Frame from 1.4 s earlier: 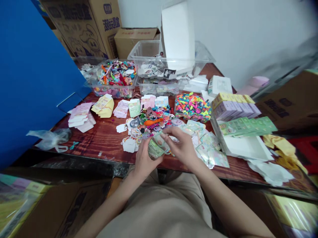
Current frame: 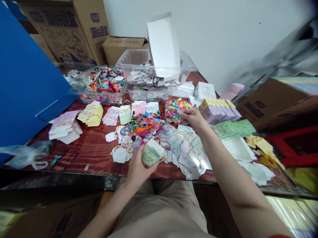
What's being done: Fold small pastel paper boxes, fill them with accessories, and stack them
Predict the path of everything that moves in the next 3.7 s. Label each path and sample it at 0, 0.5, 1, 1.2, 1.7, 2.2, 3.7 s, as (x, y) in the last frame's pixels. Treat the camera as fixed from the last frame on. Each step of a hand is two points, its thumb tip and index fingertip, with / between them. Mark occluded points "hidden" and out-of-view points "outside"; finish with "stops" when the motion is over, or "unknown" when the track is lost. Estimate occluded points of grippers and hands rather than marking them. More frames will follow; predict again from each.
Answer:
small green paper box: (152, 154) (151, 152) (148, 153) (152, 155) (151, 162) (152, 164) hidden
row of green paper boxes: (232, 130) (232, 130) (232, 130) (232, 130) (232, 130) (232, 130) (239, 127)
left hand: (155, 160)/(145, 144) (156, 158)/(146, 142) (154, 159)/(143, 143) (160, 163)/(146, 144) (143, 151)/(143, 145) (143, 151)/(144, 143) (217, 143)/(219, 135)
right hand: (176, 112)/(179, 116) (152, 151)/(155, 157) (154, 153)/(150, 150) (156, 148)/(152, 141) (154, 155)/(150, 151) (156, 158)/(148, 149) (261, 119)/(251, 118)

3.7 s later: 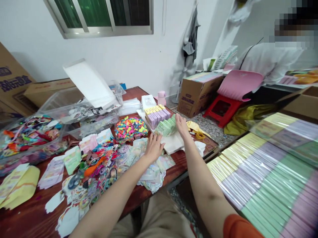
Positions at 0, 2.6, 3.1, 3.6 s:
row of green paper boxes: (167, 126) (139, 139) stops

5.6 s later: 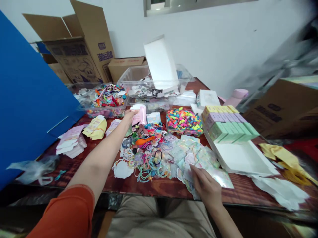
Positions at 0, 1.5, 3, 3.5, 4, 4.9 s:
small pink paper box: hidden hidden (178, 196) (169, 179) (167, 198) (151, 221)
bunch of flat pink box blanks: (139, 114) (167, 180) hidden hidden hidden (158, 187)
left hand: (136, 105)/(136, 105) (171, 170)/(172, 156) unknown
right hand: (194, 172)/(189, 164) (183, 179)/(183, 167) (185, 205)/(172, 173) (174, 185)/(164, 168) (173, 189)/(165, 176) (160, 205)/(151, 188)

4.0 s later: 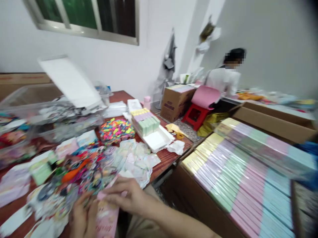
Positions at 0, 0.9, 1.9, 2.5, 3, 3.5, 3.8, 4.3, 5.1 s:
small pink paper box: (107, 215) outside outside (70, 233) (98, 215) (93, 225) (93, 226) (95, 222) (93, 226)
pale green accessory packet: hidden hidden hidden hidden hidden (126, 154) (107, 190) (91, 204) (89, 216)
left hand: (99, 198)/(95, 190) (81, 225)/(83, 207) outside outside/(56, 228) (103, 221)/(87, 203) (103, 233)/(78, 213) (101, 235)/(79, 213) (103, 225)/(82, 207) (98, 230)/(82, 212)
right hand: (106, 200)/(101, 193) (97, 230)/(84, 221) (49, 222)/(46, 223) (80, 201)/(73, 201) (116, 163)/(122, 155) (126, 148)/(129, 148) (110, 179)/(111, 168) (102, 197)/(95, 196) (98, 213)/(89, 219)

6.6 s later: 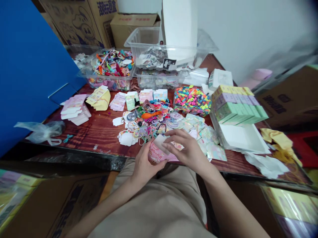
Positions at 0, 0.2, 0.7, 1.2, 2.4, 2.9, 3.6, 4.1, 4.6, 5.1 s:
small pink paper box: (158, 151) (159, 150) (161, 153) (162, 151) (162, 152) (162, 160) (161, 162) (226, 134) (244, 135) (261, 136)
left hand: (163, 158)/(154, 139) (163, 158)/(154, 139) (164, 161)/(157, 141) (166, 159)/(157, 140) (169, 161)/(155, 142) (158, 151)/(157, 143) (154, 149)/(155, 141) (171, 155)/(169, 147) (169, 157)/(170, 144) (165, 148)/(168, 142)
right hand: (164, 144)/(164, 143) (178, 120)/(176, 121) (192, 99)/(189, 99) (189, 97)/(194, 99) (172, 144)/(172, 131) (170, 155)/(160, 149) (170, 156)/(160, 146) (241, 135)/(234, 126) unknown

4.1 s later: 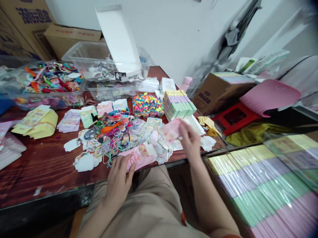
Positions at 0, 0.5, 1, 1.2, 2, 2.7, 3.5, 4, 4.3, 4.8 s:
small pink paper box: (172, 130) (184, 127) (194, 124) stops
small pink paper box: hidden hidden hidden (137, 159) (127, 185) (123, 182) (112, 195) (69, 203) (56, 199) (55, 202)
left hand: (134, 163)/(133, 156) (138, 164)/(136, 151) (131, 157)/(133, 150) (131, 157)/(134, 153) (144, 192)/(146, 186) (124, 170)/(125, 161) (109, 169)/(112, 164) (66, 198)/(62, 186) (51, 199)/(38, 188) (46, 197)/(35, 190)

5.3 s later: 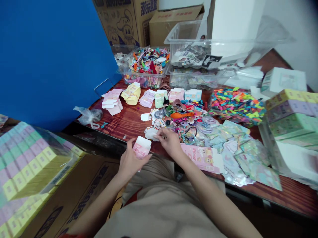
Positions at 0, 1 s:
small pink paper box: (142, 149) (191, 157)
left hand: (149, 154)/(137, 139) (195, 165)/(190, 142)
right hand: (155, 134)/(157, 137) (243, 161)/(255, 152)

